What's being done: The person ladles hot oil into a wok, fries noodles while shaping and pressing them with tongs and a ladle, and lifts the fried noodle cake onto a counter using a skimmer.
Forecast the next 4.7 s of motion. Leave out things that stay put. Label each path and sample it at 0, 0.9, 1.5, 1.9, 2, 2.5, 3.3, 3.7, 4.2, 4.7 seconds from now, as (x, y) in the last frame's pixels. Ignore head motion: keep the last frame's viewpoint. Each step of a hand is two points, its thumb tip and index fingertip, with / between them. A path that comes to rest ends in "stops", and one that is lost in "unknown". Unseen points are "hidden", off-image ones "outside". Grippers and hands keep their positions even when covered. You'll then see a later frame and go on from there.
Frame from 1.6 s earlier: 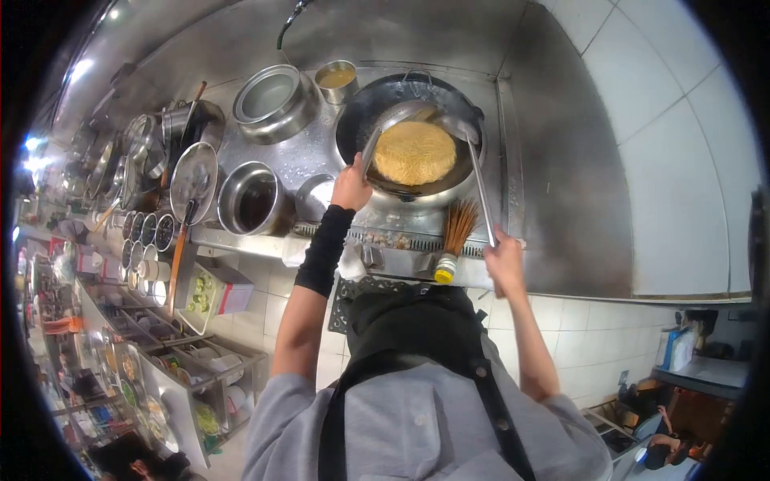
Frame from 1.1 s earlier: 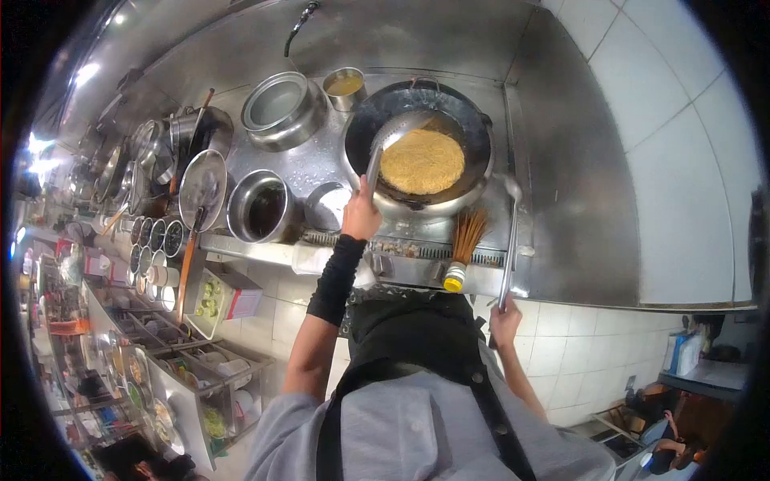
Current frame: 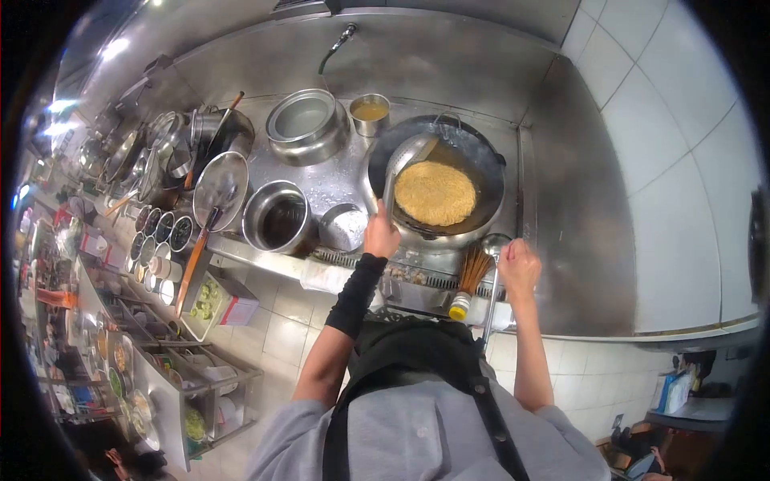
perforated steel skimmer: (404, 154) (406, 155) (411, 168) (404, 169) (404, 168) (404, 174) (406, 161) (352, 148) (345, 227) (342, 233)
left hand: (388, 224)/(377, 200) (391, 228)/(379, 202) (404, 235)/(386, 206) (401, 240)/(381, 211) (400, 240)/(379, 210) (401, 239)/(380, 209) (391, 234)/(378, 203) (363, 243)/(350, 224) (341, 292)/(351, 290) (249, 321)/(206, 315)
right hand: (509, 245)/(513, 254) (501, 152)/(506, 164) (391, 112)/(398, 114) (345, 351)/(363, 346) (363, 358)/(381, 352) (371, 397)/(382, 388) (482, 309)/(484, 305) (466, 306)/(467, 307) (447, 307)/(448, 308) (316, 280)/(300, 248)

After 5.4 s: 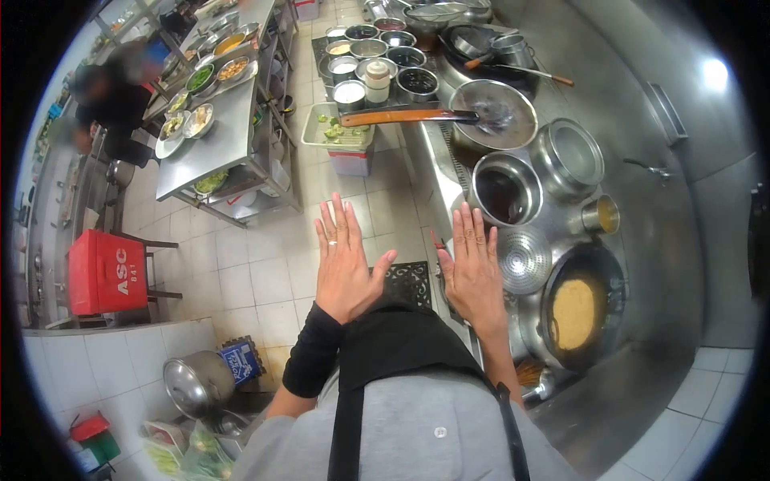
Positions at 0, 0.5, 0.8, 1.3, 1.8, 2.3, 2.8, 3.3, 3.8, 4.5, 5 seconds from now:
left hand: (390, 251)/(347, 203) (325, 204)/(292, 167) (316, 202)/(287, 166) (295, 191)/(283, 162) (302, 166)/(293, 143) (313, 75)/(302, 59) outside (364, 98)/(367, 92) (348, 163)/(340, 167) (335, 215)/(336, 226) (419, 334)/(396, 347)
right hand: (444, 252)/(461, 214) (383, 201)/(396, 165) unknown

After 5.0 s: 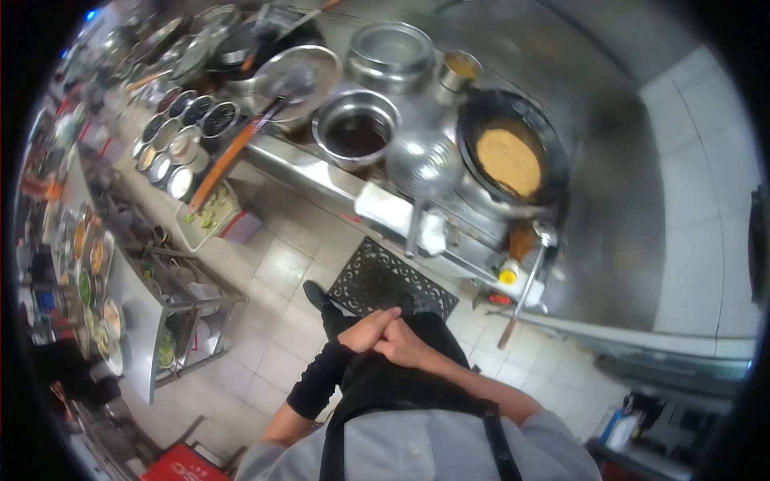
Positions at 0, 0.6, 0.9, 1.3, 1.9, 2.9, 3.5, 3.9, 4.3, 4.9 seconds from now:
perforated steel skimmer: (423, 170) (423, 170) (423, 170) (424, 168) (441, 147) (513, 129) (502, 113) (490, 117) (500, 126) (504, 138)
long steel ladle with wooden grip: (532, 277) (532, 277) (532, 273) (555, 270) (581, 226) (578, 228) (576, 212) (576, 208) (579, 208) (564, 197)
round golden fried noodle cake: (509, 161) (509, 161) (509, 161) (509, 161) (509, 161) (509, 161) (509, 161) (509, 161) (524, 154) (536, 158)
left hand: (395, 307)/(390, 334) (417, 284)/(414, 274) (316, 211)/(313, 201) (415, 235)/(416, 244) (444, 230)/(442, 221) (522, 189)/(506, 159) (509, 174)/(493, 147) (504, 165)/(493, 159) (509, 165)/(508, 170) (509, 183)/(514, 183)
right hand: (369, 341)/(368, 337) (497, 335)/(512, 318) (495, 332)/(502, 330) (511, 321)/(509, 327) (563, 274)/(563, 269) (602, 282)/(602, 262) (571, 250)/(570, 246) (574, 247)/(572, 243) (577, 248)/(581, 235) (577, 254)/(579, 236)

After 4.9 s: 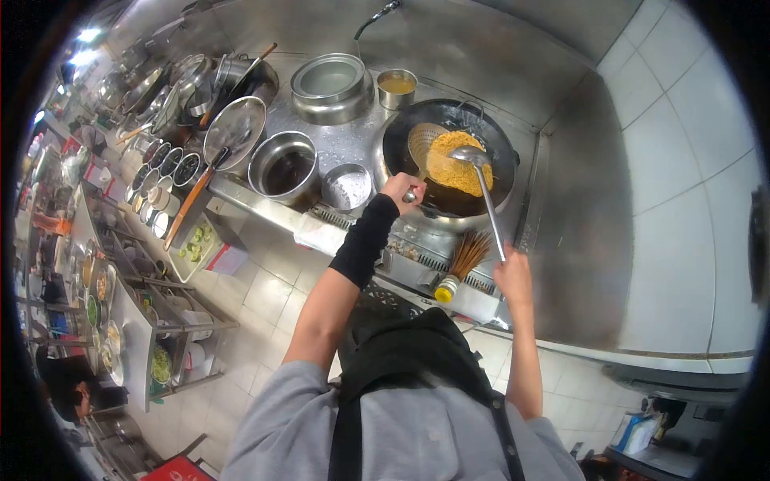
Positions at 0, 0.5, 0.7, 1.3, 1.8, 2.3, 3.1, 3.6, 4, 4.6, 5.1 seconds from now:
perforated steel skimmer: (423, 149) (423, 112) (441, 117) (428, 101) (416, 108) (416, 111) (453, 144) (458, 158) (448, 158) (404, 122) (397, 112)
long steel ladle with wooden grip: (487, 201) (479, 183) (545, 211) (589, 214) (548, 208) (537, 220) (528, 251) (520, 247) (519, 228) (496, 199) (499, 207)
round golden fried noodle cake: (458, 164) (431, 119) (448, 146) (459, 167) (459, 167) (459, 167) (485, 176) (504, 172) (492, 158) (427, 109) (412, 76)
left hand: (415, 196)/(421, 195) (424, 171)/(409, 158) (431, 178)/(415, 156) (405, 176)/(404, 164) (393, 176)/(389, 161) (406, 169)/(391, 149) (439, 184)/(438, 188) (433, 170)/(433, 174) (413, 173)/(416, 179) (368, 159)/(379, 164) (362, 134)/(371, 139)
right hand: (503, 263)/(506, 242) (483, 251)/(485, 233) (533, 281)/(547, 258) (568, 323)/(584, 299) (537, 300)/(549, 278) (525, 289)/(530, 270) (501, 291)/(500, 293) (492, 280)/(490, 285) (487, 271)/(486, 276) (474, 250)/(472, 254) (470, 264)/(472, 256)

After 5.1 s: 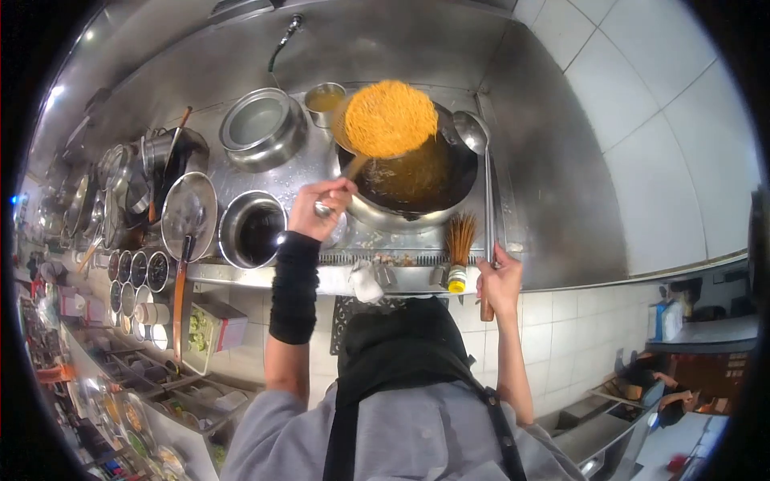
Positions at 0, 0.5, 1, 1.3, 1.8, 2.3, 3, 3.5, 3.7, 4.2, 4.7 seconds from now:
perforated steel skimmer: (365, 147) (360, 152) (369, 157) (367, 168) (374, 183) (375, 192) (372, 194) (380, 186) (379, 185) (167, 222) (110, 429)
long steel ladle with wooden grip: (488, 198) (478, 215) (443, 214) (451, 213) (494, 195) (493, 191) (483, 186) (487, 183) (487, 186) (276, 227) (119, 384)
round golden fried noodle cake: (391, 119) (390, 129) (410, 138) (403, 143) (408, 160) (392, 168) (382, 173) (394, 154) (390, 150) (96, 276) (97, 456)
left hand: (336, 181)/(346, 182) (340, 181)/(349, 183) (352, 187)/(360, 190) (357, 201)/(363, 203) (374, 219)/(377, 221) (377, 221)/(381, 221) (376, 223)/(380, 224) (381, 217)/(386, 218) (382, 215)/(386, 216) (192, 265)/(195, 261) (128, 434)/(128, 430)
right hand: (482, 261)/(481, 252) (474, 279)/(477, 265) (456, 259)/(456, 262) (474, 251)/(466, 248) (515, 244)/(507, 237) (504, 252)/(502, 240) (493, 250)/(494, 251) (498, 245)/(496, 241) (497, 240)/(496, 236) (309, 272)/(298, 260) (129, 384)/(129, 384)

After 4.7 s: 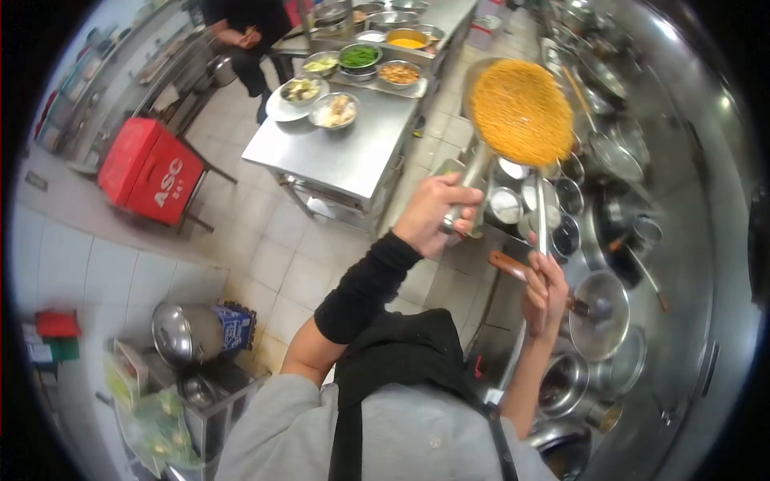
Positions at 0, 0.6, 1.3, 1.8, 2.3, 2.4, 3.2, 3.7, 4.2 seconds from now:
perforated steel skimmer: (488, 135) (343, 79) (351, 67) (341, 69) (324, 68) (323, 68) (296, 63) (279, 59) (263, 74)
long steel ladle with wooden grip: (541, 216) (401, 103) (393, 95) (392, 97) (387, 95) (385, 91) (365, 69) (345, 75) (334, 74)
round golden fried noodle cake: (521, 113) (355, 69) (363, 53) (350, 57) (334, 53) (332, 53) (307, 58) (300, 69) (300, 84)
left hand: (477, 194)/(476, 187) (338, 122)/(340, 121) (343, 105)/(346, 104) (339, 107)/(340, 107) (323, 101)/(325, 101) (322, 101)/(323, 102) (305, 95)/(304, 95) (290, 98)/(289, 97) (274, 115)/(265, 107)
right hand: (543, 259)/(534, 237) (424, 126)/(412, 125) (420, 113)/(407, 115) (419, 119)/(408, 119) (414, 121)/(405, 117) (415, 116)/(407, 115) (388, 88)/(385, 92) (355, 91)/(358, 93) (357, 96)/(355, 93)

